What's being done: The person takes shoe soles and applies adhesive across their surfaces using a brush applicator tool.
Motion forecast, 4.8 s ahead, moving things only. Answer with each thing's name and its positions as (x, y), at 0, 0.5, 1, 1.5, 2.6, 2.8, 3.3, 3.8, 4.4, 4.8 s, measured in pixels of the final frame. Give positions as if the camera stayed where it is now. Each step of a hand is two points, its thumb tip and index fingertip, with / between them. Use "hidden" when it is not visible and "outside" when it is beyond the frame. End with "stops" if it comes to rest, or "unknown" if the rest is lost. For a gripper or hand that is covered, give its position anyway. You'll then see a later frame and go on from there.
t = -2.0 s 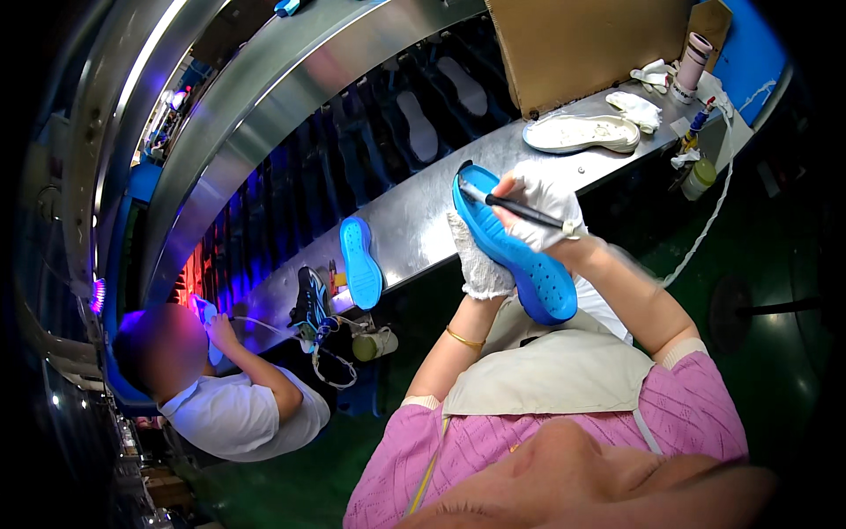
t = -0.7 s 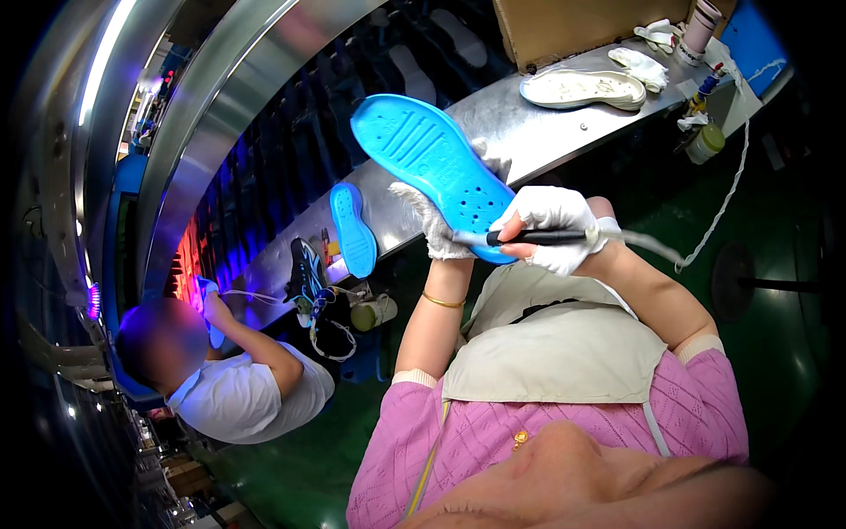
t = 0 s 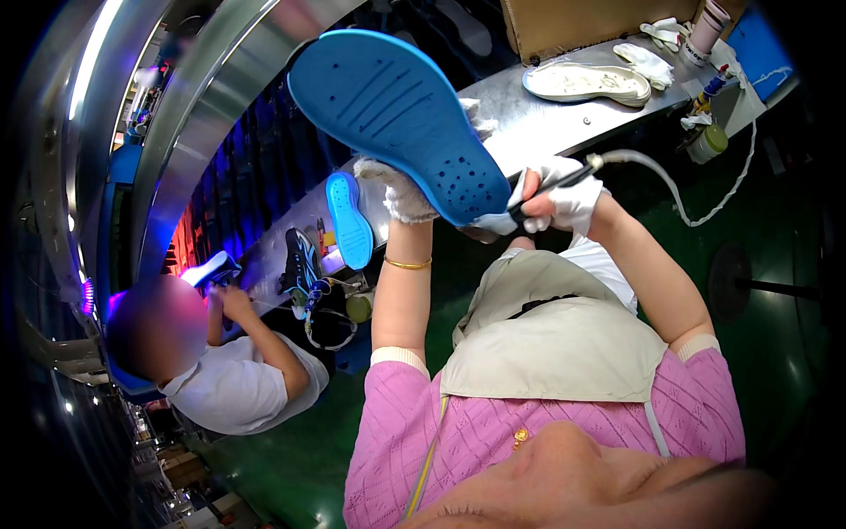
blue shoe sole: (407, 126) (473, 100) (476, 117) (432, 93) (488, 169) (477, 161) (462, 156) (446, 109) (436, 92) (443, 80)
black glue brush with hose: (539, 196) (539, 185) (534, 164) (564, 133) (535, 190) (526, 194) (540, 173) (542, 182) (537, 191) (539, 210)
left hand: (345, 179)/(432, 91) (432, 95)/(494, 92) (467, 77)/(485, 98) (383, 77)/(439, 72) (430, 152)/(479, 126) (418, 145)/(469, 118) (395, 146)/(454, 117) (395, 150)/(455, 108) (380, 139)/(441, 96) (378, 118)/(452, 79)
right hand: (525, 210)/(528, 200) (533, 207)/(529, 196) (524, 184)/(522, 180) (548, 158)/(548, 148) (519, 196)/(522, 183) (513, 204)/(514, 191) (521, 185)/(523, 180) (523, 195)/(526, 191) (520, 209)/(518, 199) (530, 231)/(530, 225)

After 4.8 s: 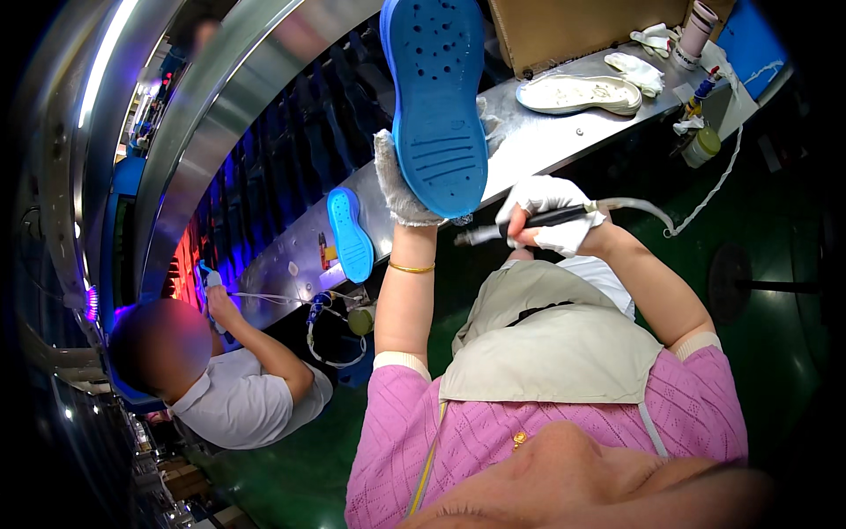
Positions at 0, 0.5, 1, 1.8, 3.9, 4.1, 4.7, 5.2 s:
blue shoe sole: (436, 99) (478, 108) (503, 137) (465, 115) (500, 155) (503, 152) outside hidden
black glue brush with hose: (531, 222) (514, 192) (539, 158) (507, 222) (571, 70) (547, 83) (635, 105) (584, 135)
left hand: (374, 137)/(445, 98) (423, 98)/(464, 104) (470, 108)/(499, 123) (417, 140)/(466, 118) (440, 166)/(524, 152) (444, 163)/(520, 148) outside (363, 243)/(337, 227)
right hand: (523, 243)/(522, 237) (514, 209)/(507, 201) (539, 187)/(532, 180) (495, 218)/(499, 205) (543, 67)/(551, 68) (516, 84)/(527, 84) (639, 106)/(644, 101) (583, 138)/(588, 125)

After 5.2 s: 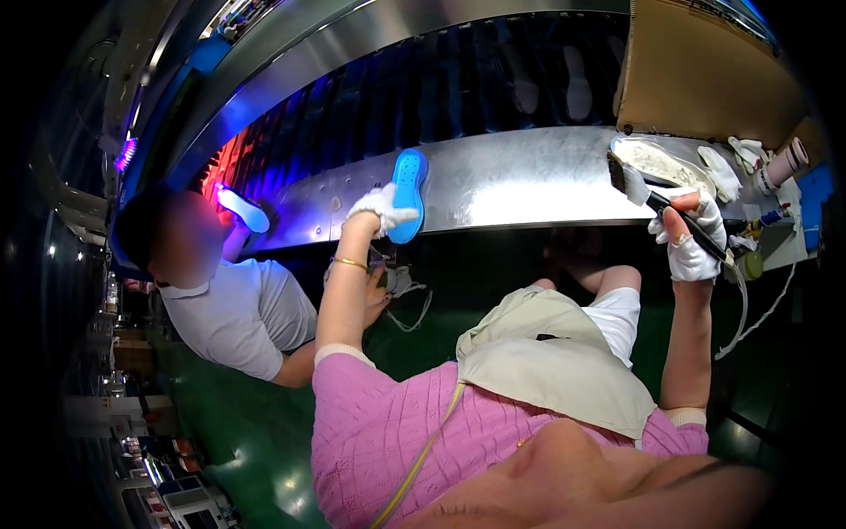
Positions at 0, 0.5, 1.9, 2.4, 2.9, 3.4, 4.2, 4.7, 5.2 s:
blue shoe sole: (406, 196) (398, 180) (560, 253) (548, 247) (555, 230) (516, 161) (529, 135) (568, 146) (575, 175)
black glue brush with hose: (668, 210) (645, 219) (597, 237) (582, 261) (596, 276) (586, 257) (591, 242) stops
left hand: (417, 211)/(397, 185) (391, 204)/(385, 196) (513, 190)/(564, 189) (502, 183)/(559, 187) (517, 210)/(574, 226) (471, 166)/(543, 145) (475, 149)/(564, 129) (529, 126)/(583, 144) (572, 138)/(578, 157)
right hand: (666, 213)/(675, 204) (637, 221)/(646, 212) (577, 232)/(587, 220) (569, 267)/(576, 257) (584, 280)/(591, 273) (574, 264)/(580, 254) (573, 257)/(579, 247) (579, 255)/(580, 245) (580, 253)/(582, 241)

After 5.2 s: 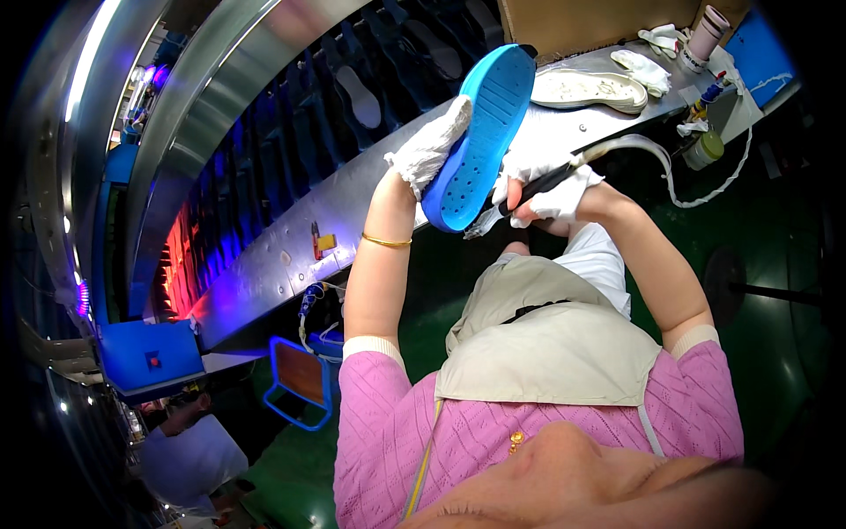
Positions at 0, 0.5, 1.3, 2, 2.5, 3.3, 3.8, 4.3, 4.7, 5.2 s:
blue shoe sole: (481, 139) (476, 139) (467, 180) (498, 184) (462, 170) (447, 125) (436, 108) (439, 100) stops
black glue brush with hose: (526, 194) (530, 162) (552, 160) (534, 190) (540, 208) (534, 211) (527, 196) (534, 199) (532, 198) (525, 189)
left hand: (465, 103)/(483, 117) (463, 100)/(482, 116) (428, 166)/(472, 148) (437, 157)/(482, 136) (399, 151)/(453, 127) (395, 161)/(449, 121) (385, 147)/(438, 106) (383, 125)/(443, 92) stops
right hand: (518, 216)/(514, 204) (525, 186)/(521, 179) (534, 165)/(538, 158) (524, 195)/(528, 183) (519, 224)/(521, 213) (516, 220)/(518, 210) (513, 208)/(511, 198) (514, 214)/(513, 206) (511, 214)/(514, 204) (502, 204)/(504, 193)

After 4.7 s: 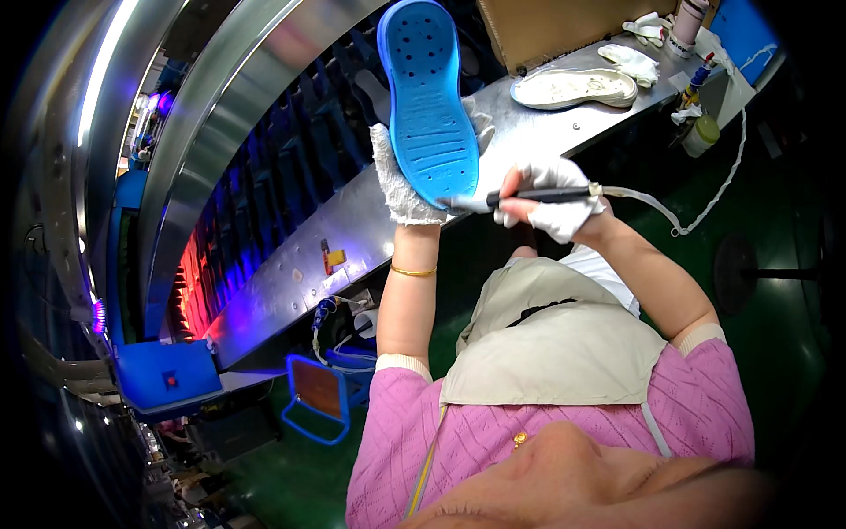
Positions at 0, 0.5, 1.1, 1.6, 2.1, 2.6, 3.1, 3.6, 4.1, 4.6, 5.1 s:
blue shoe sole: (428, 106) (426, 108) (454, 108) (495, 135) (485, 134) (459, 121) (449, 122) (455, 121) (477, 130) (495, 139) (474, 128)
black glue brush with hose: (524, 197) (516, 189) (507, 192) (517, 171) (545, 157) (530, 180) (522, 197) (527, 204) (536, 175) (541, 179) (526, 192)
left hand: (374, 131)/(435, 97) (374, 135)/(434, 99) (396, 113)/(449, 106) (454, 113)/(485, 127) (434, 114)/(477, 125) (411, 129)/(460, 115) (402, 135)/(452, 109) (406, 132)/(463, 113) (426, 124)/(469, 117) (453, 122)/(488, 130) (422, 134)/(479, 116)
right hand: (504, 214)/(507, 205) (496, 206)/(497, 195) (504, 207)/(498, 199) (514, 197)/(507, 191) (533, 184)/(529, 177) (504, 183)/(510, 180) (501, 196)/(505, 193) (506, 207)/(508, 204) (516, 194)/(515, 187) (532, 209)/(527, 199) (514, 209)/(517, 196)

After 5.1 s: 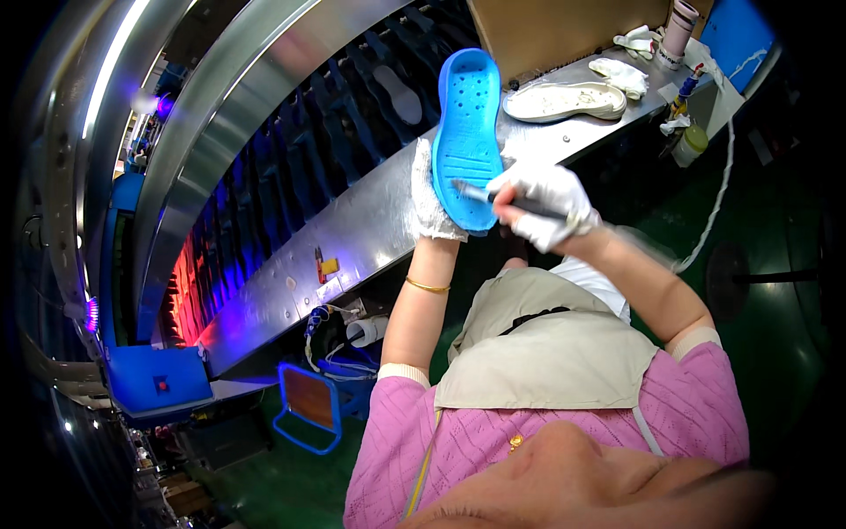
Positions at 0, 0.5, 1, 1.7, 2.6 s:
blue shoe sole: (467, 140) (489, 176) (474, 172) (485, 166) (476, 171)
black glue brush with hose: (516, 201) (553, 96) (525, 225) (525, 181) (534, 178)
left hand: (416, 146)/(471, 129) (439, 173)/(510, 167) (425, 174)/(482, 160) (434, 178)/(481, 161) (422, 179)/(477, 157)
right hand: (504, 217)/(506, 205) (534, 110)/(539, 103) (515, 238)/(518, 222) (507, 174)/(515, 165) (523, 186)/(522, 177)

